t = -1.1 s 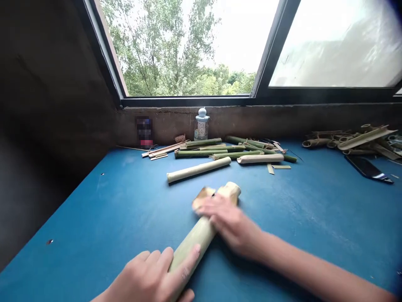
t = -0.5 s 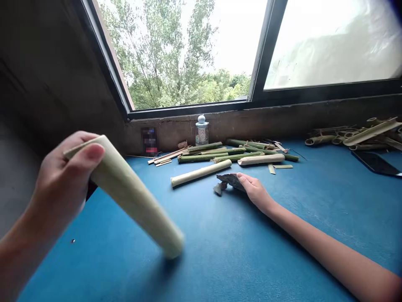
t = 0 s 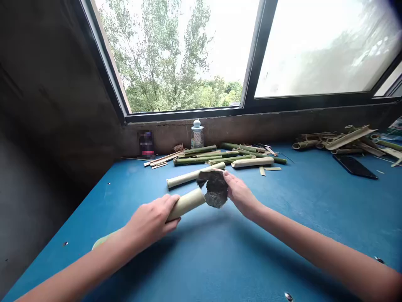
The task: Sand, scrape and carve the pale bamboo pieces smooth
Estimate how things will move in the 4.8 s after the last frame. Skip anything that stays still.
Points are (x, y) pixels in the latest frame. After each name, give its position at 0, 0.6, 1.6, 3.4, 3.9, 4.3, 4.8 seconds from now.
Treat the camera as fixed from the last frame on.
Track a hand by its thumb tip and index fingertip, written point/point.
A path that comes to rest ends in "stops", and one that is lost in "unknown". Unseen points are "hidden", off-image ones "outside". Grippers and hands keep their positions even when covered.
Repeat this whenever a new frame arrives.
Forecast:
thick pale bamboo tube: (157, 216) (173, 170) (187, 184) (209, 164) (228, 162) (190, 164) (207, 149)
worn sandpaper piece: (214, 186) (201, 159) (211, 162) (237, 138) (291, 110) (270, 119) (253, 126)
left hand: (174, 215)/(178, 202) (180, 178)/(179, 163) (193, 188)/(191, 172) (182, 185)/(184, 173) (190, 195)/(195, 184) (164, 172)/(157, 163) (164, 152)/(167, 163)
right hand: (223, 170)/(211, 170) (204, 145)/(194, 144) (203, 158)/(207, 169) (237, 131)/(240, 144) (304, 104)/(280, 125) unknown

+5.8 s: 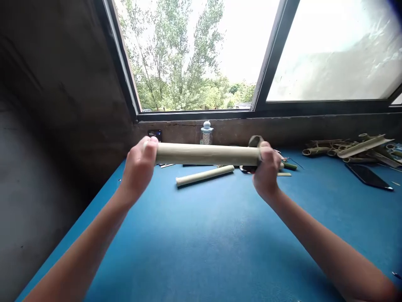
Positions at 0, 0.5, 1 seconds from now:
thick pale bamboo tube: (206, 154) (207, 161) (202, 167)
worn sandpaper piece: (256, 149) (246, 163) (241, 169)
left hand: (160, 145)/(158, 158) (180, 164)/(175, 151) (165, 160)/(164, 170)
right hand: (262, 146)/(256, 157) (240, 149)/(243, 157) (238, 151)/(238, 162)

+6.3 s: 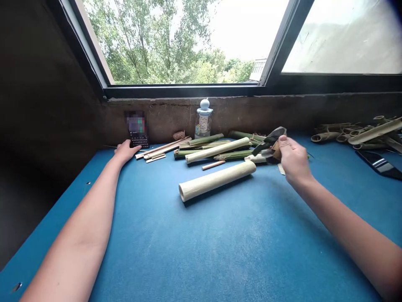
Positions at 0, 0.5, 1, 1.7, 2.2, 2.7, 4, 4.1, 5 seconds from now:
thick pale bamboo tube: (218, 180) (212, 178) (218, 179) (223, 185) (219, 181) (221, 186) (231, 192) (229, 194) (227, 195)
worn sandpaper piece: (231, 165) (222, 171) (232, 168) (234, 176) (236, 168) (229, 176) (206, 211) (217, 198) (216, 198)

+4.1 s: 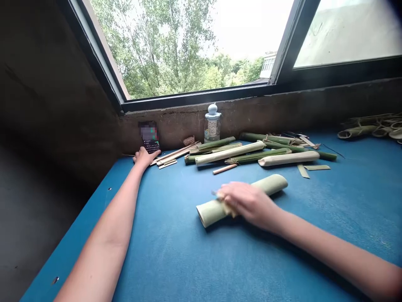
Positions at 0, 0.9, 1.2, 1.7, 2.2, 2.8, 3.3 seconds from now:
thick pale bamboo tube: (243, 200) (243, 201) (239, 197) (244, 198) (240, 196) (243, 188) (241, 186)
worn sandpaper piece: (229, 204) (228, 204) (228, 191) (222, 197) (228, 181) (226, 181) (236, 178)
right hand: (227, 202)/(217, 199) (224, 227)/(219, 197) (229, 204)/(219, 193) (223, 206)/(212, 195) (228, 193)/(219, 185) (230, 194)/(219, 183) (237, 188)/(225, 178)

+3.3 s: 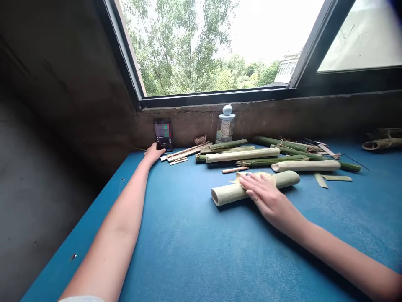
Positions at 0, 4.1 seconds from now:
worn sandpaper piece: (250, 179) (241, 183)

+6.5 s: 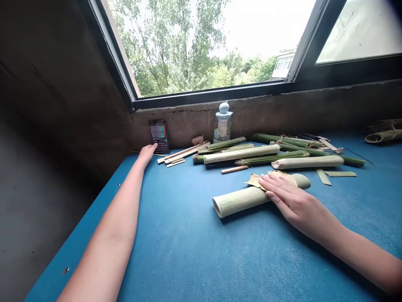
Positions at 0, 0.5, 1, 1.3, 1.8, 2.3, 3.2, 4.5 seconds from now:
worn sandpaper piece: (264, 180) (268, 177) (278, 175) (279, 174) (267, 178) (256, 183) (258, 180) (260, 179)
left hand: (157, 144)/(156, 145) (165, 148)/(156, 147) (161, 146)/(157, 145) (159, 146)/(157, 144) (159, 144)/(156, 145) (165, 139)/(154, 145) (164, 151)/(158, 144) (155, 143)/(151, 141)
right hand: (270, 194)/(257, 179) (271, 195)/(257, 179) (275, 188)/(263, 175) (275, 188)/(263, 175) (269, 194)/(256, 179) (264, 201)/(250, 184) (265, 197)/(250, 183) (264, 195)/(251, 183)

